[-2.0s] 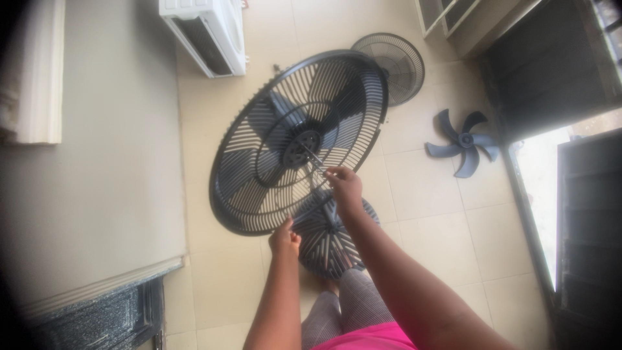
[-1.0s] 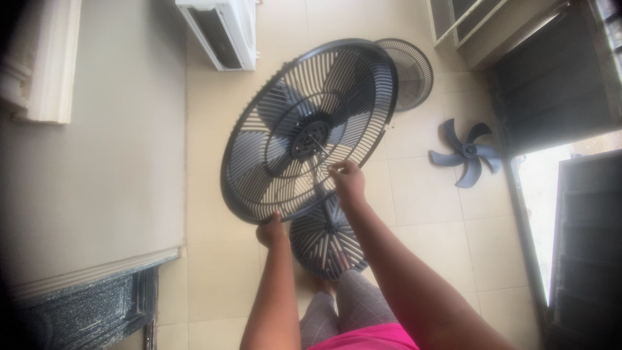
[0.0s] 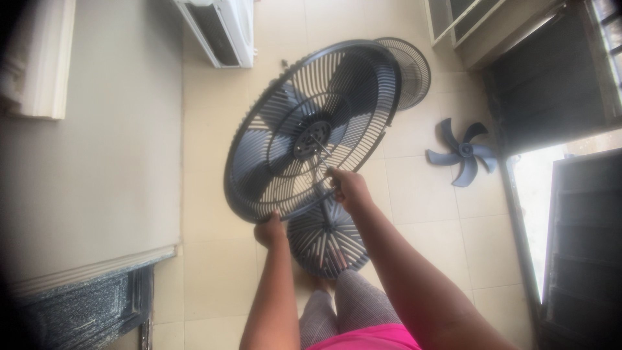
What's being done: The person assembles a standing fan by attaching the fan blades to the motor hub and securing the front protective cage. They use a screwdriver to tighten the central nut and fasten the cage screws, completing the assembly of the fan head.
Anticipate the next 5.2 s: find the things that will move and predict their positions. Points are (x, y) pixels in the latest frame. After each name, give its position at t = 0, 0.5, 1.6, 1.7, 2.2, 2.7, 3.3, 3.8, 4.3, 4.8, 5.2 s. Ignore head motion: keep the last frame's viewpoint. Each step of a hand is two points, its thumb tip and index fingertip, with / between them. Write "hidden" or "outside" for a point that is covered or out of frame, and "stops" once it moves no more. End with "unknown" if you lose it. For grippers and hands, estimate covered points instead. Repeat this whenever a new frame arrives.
black standing fan: (312, 137) (317, 139) (324, 159) (323, 159) (329, 161) (333, 161) (332, 162) (335, 161) (333, 159) stops
black-handled screwdriver: (331, 176) (334, 179) (343, 191) (342, 192) (340, 198) (346, 194) (344, 199) (345, 195) (343, 197) (346, 193) (348, 191)
left hand: (275, 210)/(271, 222) (278, 211)/(273, 224) (277, 219)/(268, 233) (276, 219)/(267, 233) (274, 219)/(268, 231) (272, 214)/(270, 227) (274, 215)/(268, 229) (275, 213)/(271, 228) (274, 212)/(269, 226) (329, 192)/(332, 195) (325, 172)/(334, 173)
right hand: (335, 168)/(330, 175) (335, 172)/(329, 175) (343, 188)/(340, 192) (344, 189)/(340, 193) (341, 196)/(340, 194) (350, 193)/(350, 190) (350, 195)/(345, 192) (347, 196)/(346, 192) (346, 192)/(342, 194) (350, 191)/(345, 190) (345, 193)/(349, 188)

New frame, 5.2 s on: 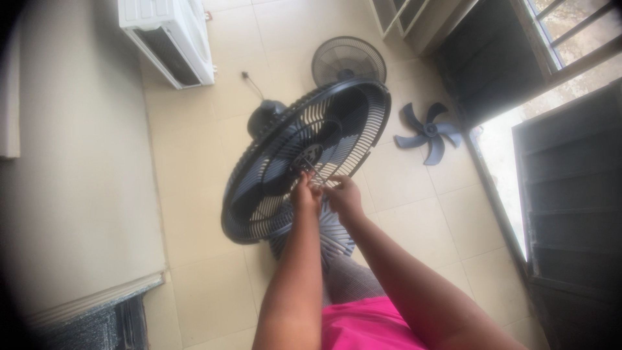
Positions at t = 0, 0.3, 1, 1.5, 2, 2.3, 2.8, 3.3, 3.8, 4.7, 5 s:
black standing fan: (305, 158) (300, 160) (302, 158) (298, 160) (296, 158) (300, 157) (298, 163) (294, 167) (296, 166) (301, 165) (303, 167)
black-handled screwdriver: (327, 187) (323, 186) (322, 182) (322, 184) (329, 176) (324, 168) (326, 172) (322, 176) (324, 174) stops
left hand: (303, 173)/(311, 172) (298, 175)/(313, 170) (302, 169)/(314, 167) (300, 172)/(309, 169) (301, 170)/(311, 166) (303, 169)/(314, 165) (308, 175)/(317, 168) (300, 178)/(313, 172) (304, 179)/(313, 173) (314, 197)/(317, 190) (298, 198)/(299, 198)
right hand: (324, 189)/(327, 183) (323, 190)/(322, 184) (324, 184)/(323, 186) (321, 185)/(321, 184) (328, 182)/(327, 180) (317, 173)/(313, 181) (318, 183)/(313, 178) (317, 192)/(313, 186) (319, 190)/(315, 183) (320, 183)/(317, 182) (319, 179)/(320, 185)

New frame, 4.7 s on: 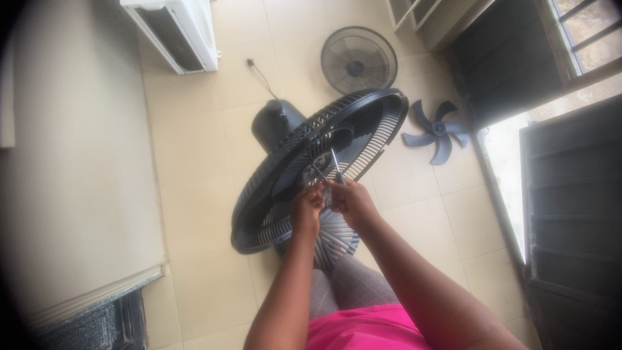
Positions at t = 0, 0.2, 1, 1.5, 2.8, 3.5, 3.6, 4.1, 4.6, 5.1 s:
black standing fan: (312, 165) (314, 167) (302, 163) (293, 148) (300, 147) (316, 191) stops
black-handled screwdriver: (339, 174) (338, 172) (327, 167) (322, 155) (326, 166) (385, 189) (411, 198) (490, 243) (467, 229) (425, 209)
small dark screws: hidden hidden hidden hidden hidden (360, 187) (391, 198) (488, 234) (473, 214) (448, 200)
left hand: (322, 198)/(326, 190) (306, 198)/(307, 198) (305, 176)/(313, 173) (299, 156)/(303, 155) (296, 143)/(298, 142) (324, 192)/(332, 191) (343, 203)/(351, 201) (403, 241)/(408, 241) (402, 223)/(405, 225) (390, 197)/(391, 204)
right hand: (331, 185)/(328, 184) (330, 181)/(330, 186) (317, 180)/(318, 183) (309, 166)/(309, 167) (318, 169)/(315, 169) (374, 195)/(366, 192) (399, 200)/(390, 197) (480, 246)/(470, 241) (461, 230)/(450, 228) (421, 208)/(412, 207)

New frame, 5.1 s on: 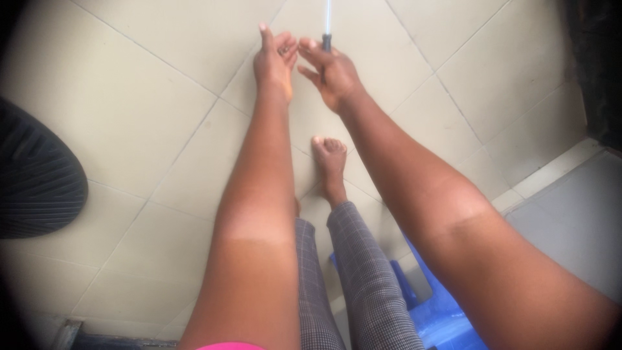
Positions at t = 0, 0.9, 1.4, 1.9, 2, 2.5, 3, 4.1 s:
black-handled screwdriver: (327, 37) (310, 29) (331, 34) (364, 67) (377, 78) (525, 146) outside hidden
small dark screws: (285, 50) (271, 34) (275, 20) (275, 20) (275, 20) (275, 20) hidden hidden
left hand: (264, 28)/(287, 34) (256, 32)/(277, 35) (252, 56)/(273, 53) (254, 94)/(290, 79) (251, 105)/(288, 88) (345, 109)/(401, 92) unknown
right hand: (311, 44)/(303, 40) (297, 31)/(289, 34) (317, 38)/(307, 37) (348, 69)/(330, 67) (361, 82)/(342, 76) (509, 146)/(473, 124) outside unknown

